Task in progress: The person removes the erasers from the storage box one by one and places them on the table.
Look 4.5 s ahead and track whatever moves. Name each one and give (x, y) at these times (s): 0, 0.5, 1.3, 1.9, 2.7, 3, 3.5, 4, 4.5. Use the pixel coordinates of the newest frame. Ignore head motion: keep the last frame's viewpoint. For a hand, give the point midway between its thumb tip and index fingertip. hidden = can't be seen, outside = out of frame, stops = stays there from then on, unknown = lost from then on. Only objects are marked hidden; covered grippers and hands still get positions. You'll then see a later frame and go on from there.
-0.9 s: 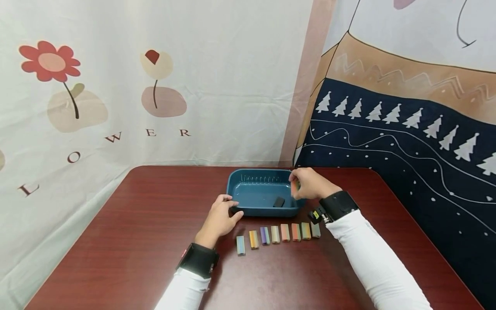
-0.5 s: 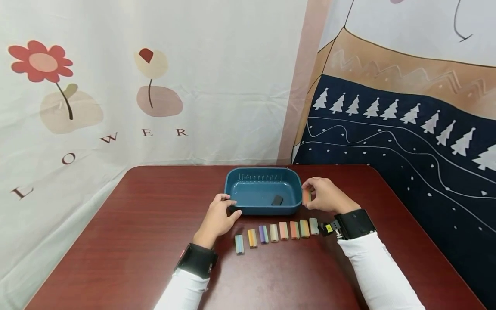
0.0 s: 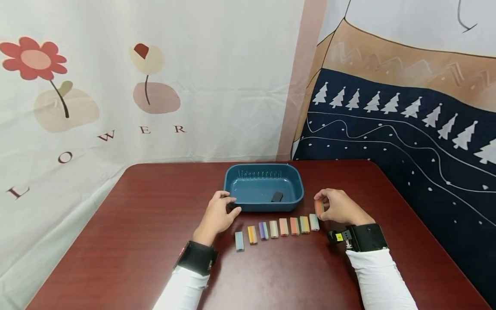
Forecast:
orange eraser: (319, 207) (323, 218) (322, 220) stops
right hand: (320, 209) (323, 221) (323, 221) (310, 193) (280, 194) (278, 196) (277, 200) (279, 202) (276, 194)

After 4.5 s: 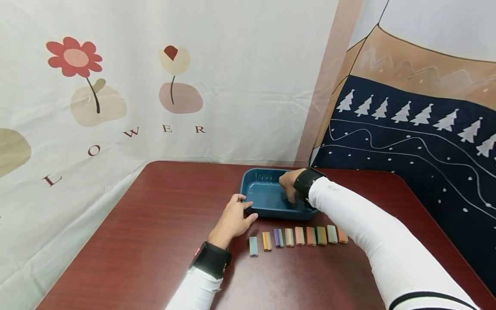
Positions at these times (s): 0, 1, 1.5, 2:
black eraser: hidden (289, 210) (286, 241) (284, 251)
right hand: (294, 200) (288, 212) (286, 242) (282, 253)

